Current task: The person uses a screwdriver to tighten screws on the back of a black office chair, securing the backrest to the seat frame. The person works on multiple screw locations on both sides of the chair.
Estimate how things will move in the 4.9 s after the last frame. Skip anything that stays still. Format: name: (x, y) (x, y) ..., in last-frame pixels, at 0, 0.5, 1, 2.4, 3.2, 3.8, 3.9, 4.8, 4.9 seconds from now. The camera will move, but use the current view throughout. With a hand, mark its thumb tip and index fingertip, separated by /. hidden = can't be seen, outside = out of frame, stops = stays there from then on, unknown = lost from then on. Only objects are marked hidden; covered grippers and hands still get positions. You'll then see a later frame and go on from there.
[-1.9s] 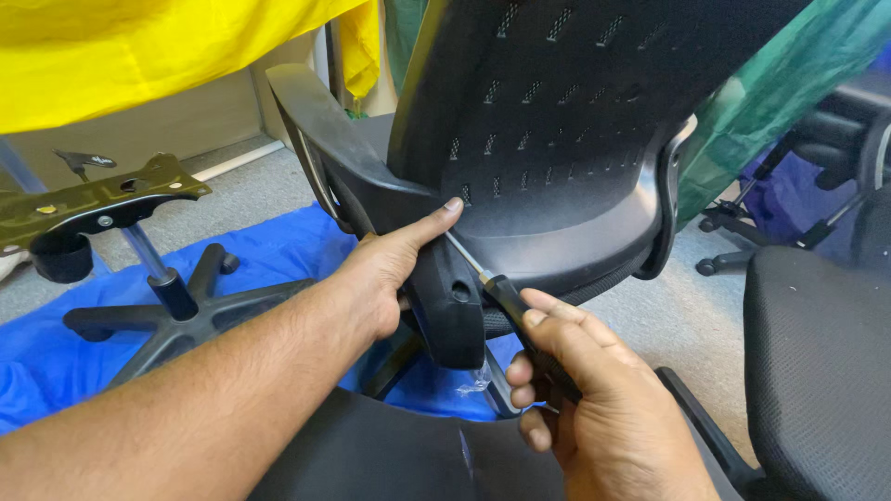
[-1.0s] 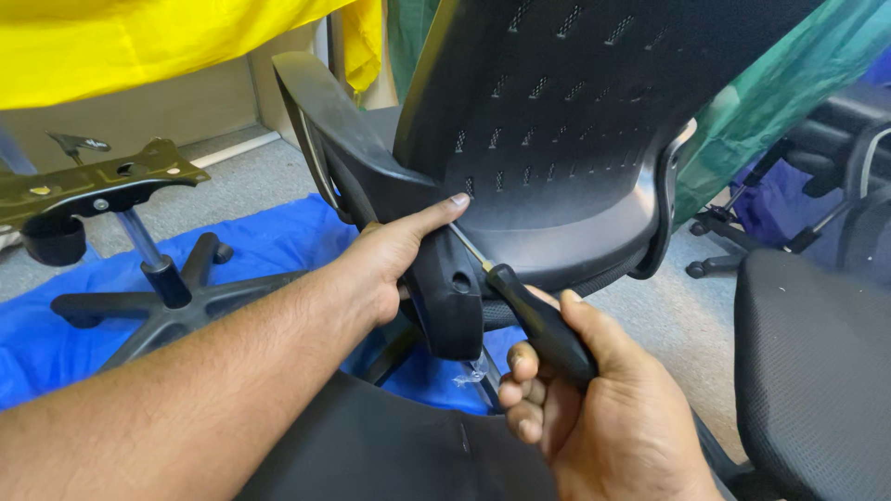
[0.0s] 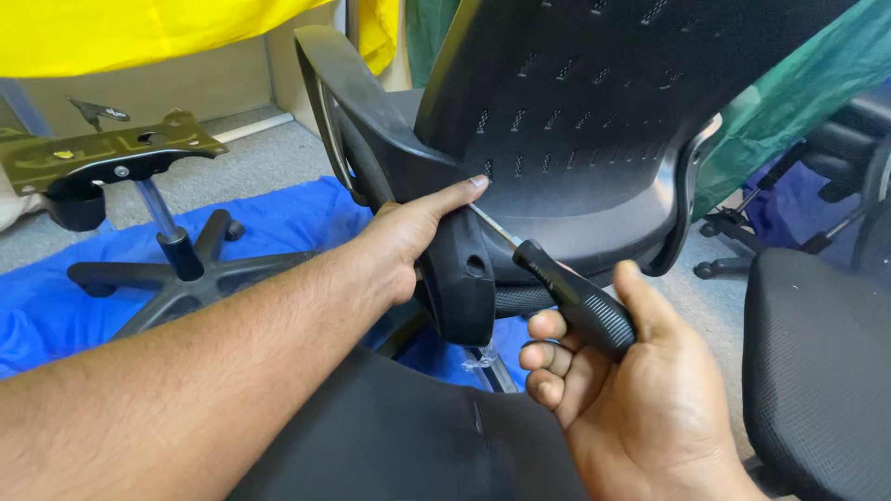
black-handled screwdriver: (553, 280) (542, 280) (547, 283) (557, 288) (527, 353) (529, 355) (526, 360) (530, 342) (522, 343)
black office chair with perforated backrest: (560, 160) (553, 158) (554, 160) (556, 161) (557, 171) (554, 168) (553, 170) (546, 175) (544, 176)
left hand: (479, 179)/(463, 209) (476, 179)/(459, 211) (476, 180)/(458, 210) (442, 176)/(458, 200) (459, 270)/(433, 218) (461, 264)/(430, 217) (461, 267)/(432, 222) (456, 262)/(436, 223) (457, 259)/(442, 225)
right hand: (619, 248)/(546, 273) (615, 246)/(532, 270) (642, 259)/(555, 287) (625, 298)/(582, 306) (571, 377)/(543, 377) (572, 370)/(547, 391) (567, 378)/(543, 394) (561, 340)/(540, 355) (548, 339)/(534, 361)

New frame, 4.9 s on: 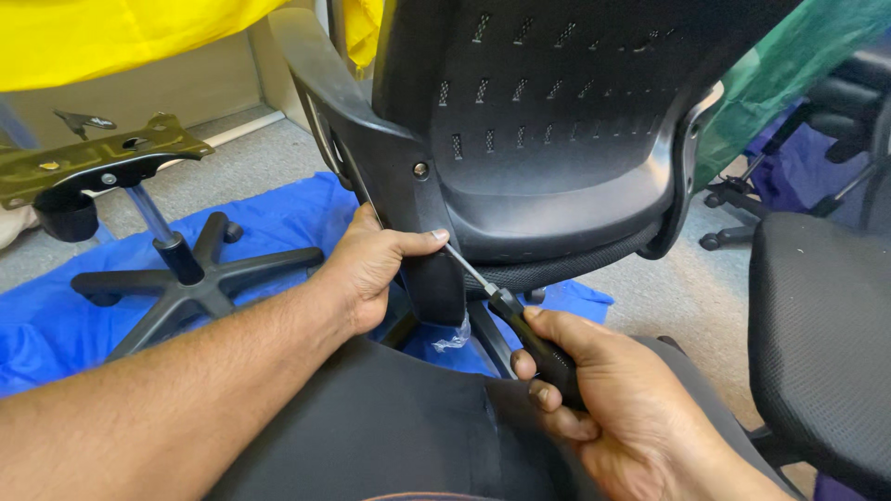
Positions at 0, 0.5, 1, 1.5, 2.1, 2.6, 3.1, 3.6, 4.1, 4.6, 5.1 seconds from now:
black-handled screwdriver: (515, 317) (499, 313) (501, 295) (525, 313) (521, 319) (496, 303) (523, 316) (495, 303) (521, 324) (542, 302) (525, 305)
left hand: (444, 236)/(429, 203) (441, 229)/(421, 198) (441, 222)/(431, 203) (444, 227)/(429, 203) (433, 215)/(429, 197) (428, 213)/(419, 201) (436, 210)/(424, 194) (433, 213)/(426, 197) (436, 218)/(426, 201) (430, 223)/(419, 205) (427, 217)/(419, 197)
right hand: (541, 311)/(528, 334) (513, 307)/(504, 327) (502, 309)/(507, 298) (552, 316)/(522, 308) (543, 295)/(507, 328) (490, 309)/(485, 280) (534, 282)/(490, 317) (523, 313)/(497, 316) (556, 302)/(499, 316) (621, 299)/(553, 302) (602, 284)/(553, 281)

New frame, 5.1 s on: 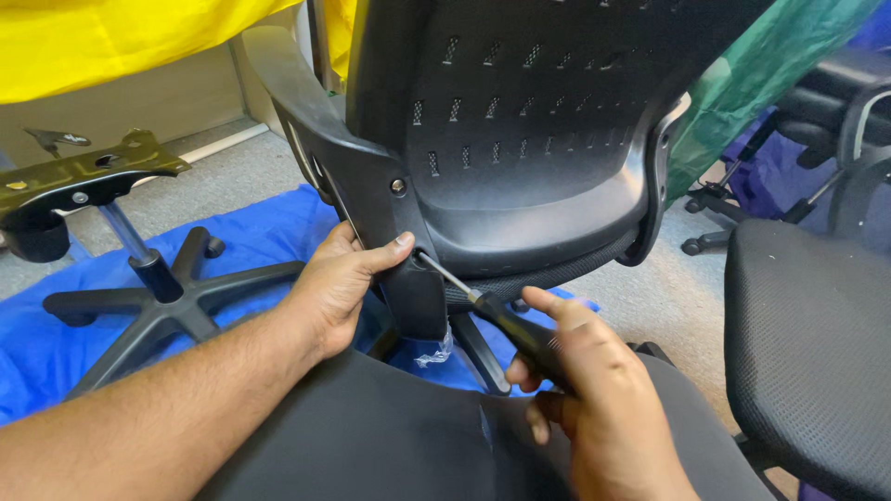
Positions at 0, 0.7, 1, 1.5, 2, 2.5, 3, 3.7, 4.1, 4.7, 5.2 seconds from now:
black-handled screwdriver: (507, 323) (511, 335) (486, 341) (498, 344) (499, 340) (504, 336) (509, 332) (513, 331) (512, 332) (511, 331) (499, 347)
right hand: (578, 301)/(534, 297) (606, 307)/(504, 316) (514, 340)/(510, 308) (489, 384)/(499, 323) (495, 370)/(507, 327) (543, 353)/(534, 349) (555, 343)/(554, 329) (523, 344)/(551, 317) (553, 320)/(532, 325) (583, 313)/(526, 318) (524, 341)/(503, 386)

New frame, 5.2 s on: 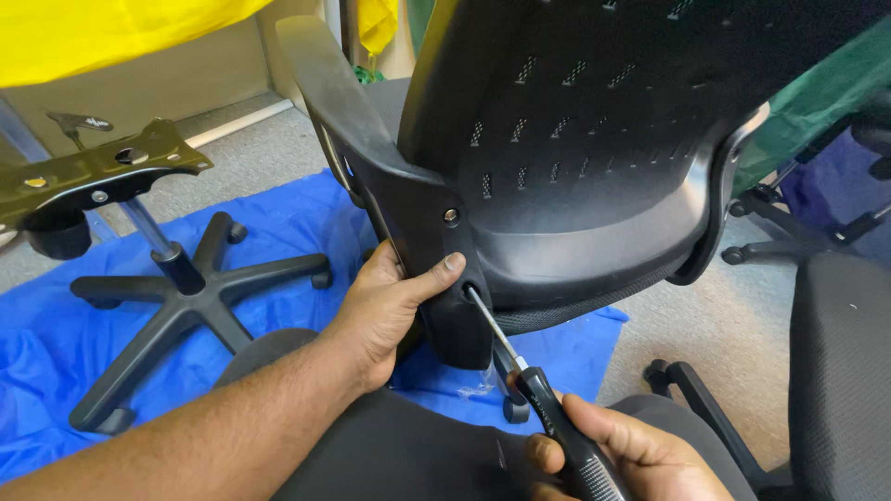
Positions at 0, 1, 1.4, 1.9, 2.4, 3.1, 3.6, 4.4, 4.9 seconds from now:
black-handled screwdriver: (543, 401) (524, 397) (530, 391) (545, 387) (542, 388) (533, 394) (519, 394) (511, 401) (501, 400)
right hand: (571, 394)/(549, 448) (529, 364)/(494, 401) (537, 359)/(502, 397) (566, 355)/(493, 373) (557, 365)/(506, 377) (551, 375)/(535, 412) (532, 373)/(494, 404) (529, 394)/(506, 402) (527, 382)/(505, 400)

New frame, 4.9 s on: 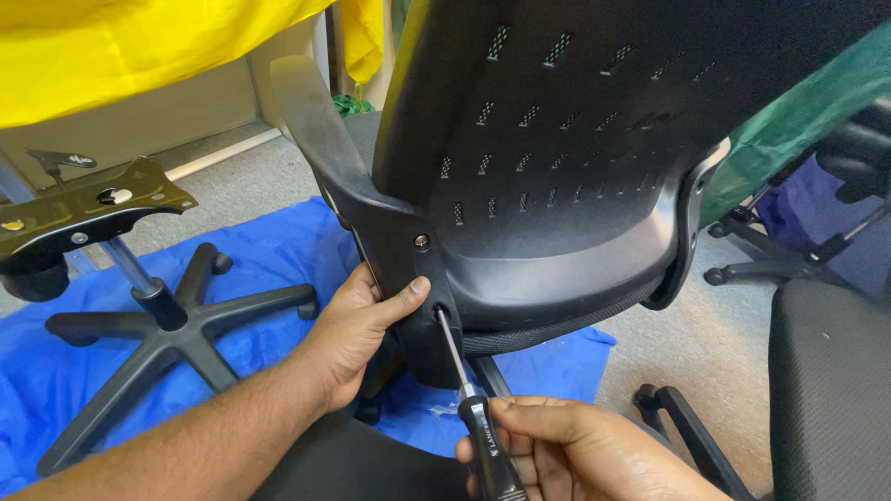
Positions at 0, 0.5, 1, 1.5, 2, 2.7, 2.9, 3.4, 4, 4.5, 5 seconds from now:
black-handled screwdriver: (477, 422) (492, 418) (496, 415) (484, 420) (484, 421) (472, 419) (478, 419) (474, 419) (474, 419) (476, 412) (470, 417)
right hand: (502, 404)/(481, 422) (504, 405)/(477, 413) (519, 386)/(485, 401) (488, 417)/(478, 412) (502, 413)/(458, 409) (496, 418)/(456, 411) (497, 414)/(465, 419) (493, 395)/(455, 398) (481, 402)/(455, 411) (486, 400)/(464, 397) (484, 395)/(442, 389)

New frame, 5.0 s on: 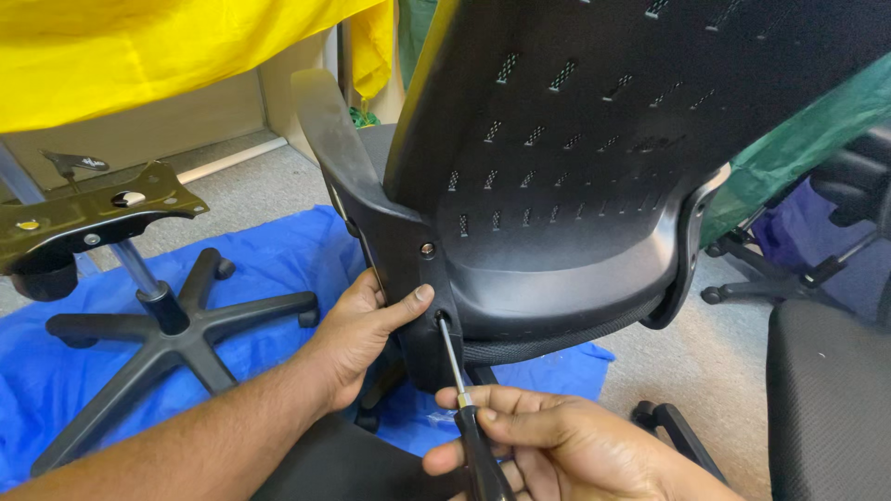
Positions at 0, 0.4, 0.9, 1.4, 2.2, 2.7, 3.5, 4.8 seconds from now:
black-handled screwdriver: (471, 427) (478, 420) (470, 425) (480, 430) (658, 378) (681, 371) (687, 375) (712, 372)
black office chair with perforated backrest: (535, 223) (534, 224) (532, 221) (531, 221) (468, 196) (499, 205) (499, 205) (473, 207)
left hand: (429, 288)/(421, 272) (428, 290)/(417, 274) (426, 285)/(418, 270) (419, 281)/(409, 262) (284, 194)/(264, 189) (418, 240)/(396, 216) (568, 322)/(571, 349) (621, 344)/(637, 289)
right hand: (485, 405)/(443, 399) (472, 416)/(467, 409) (477, 416)/(454, 412) (477, 406)/(457, 411) (685, 349)/(640, 347) (698, 340)/(662, 344) (701, 339)/(668, 337) (747, 355)/(701, 347)

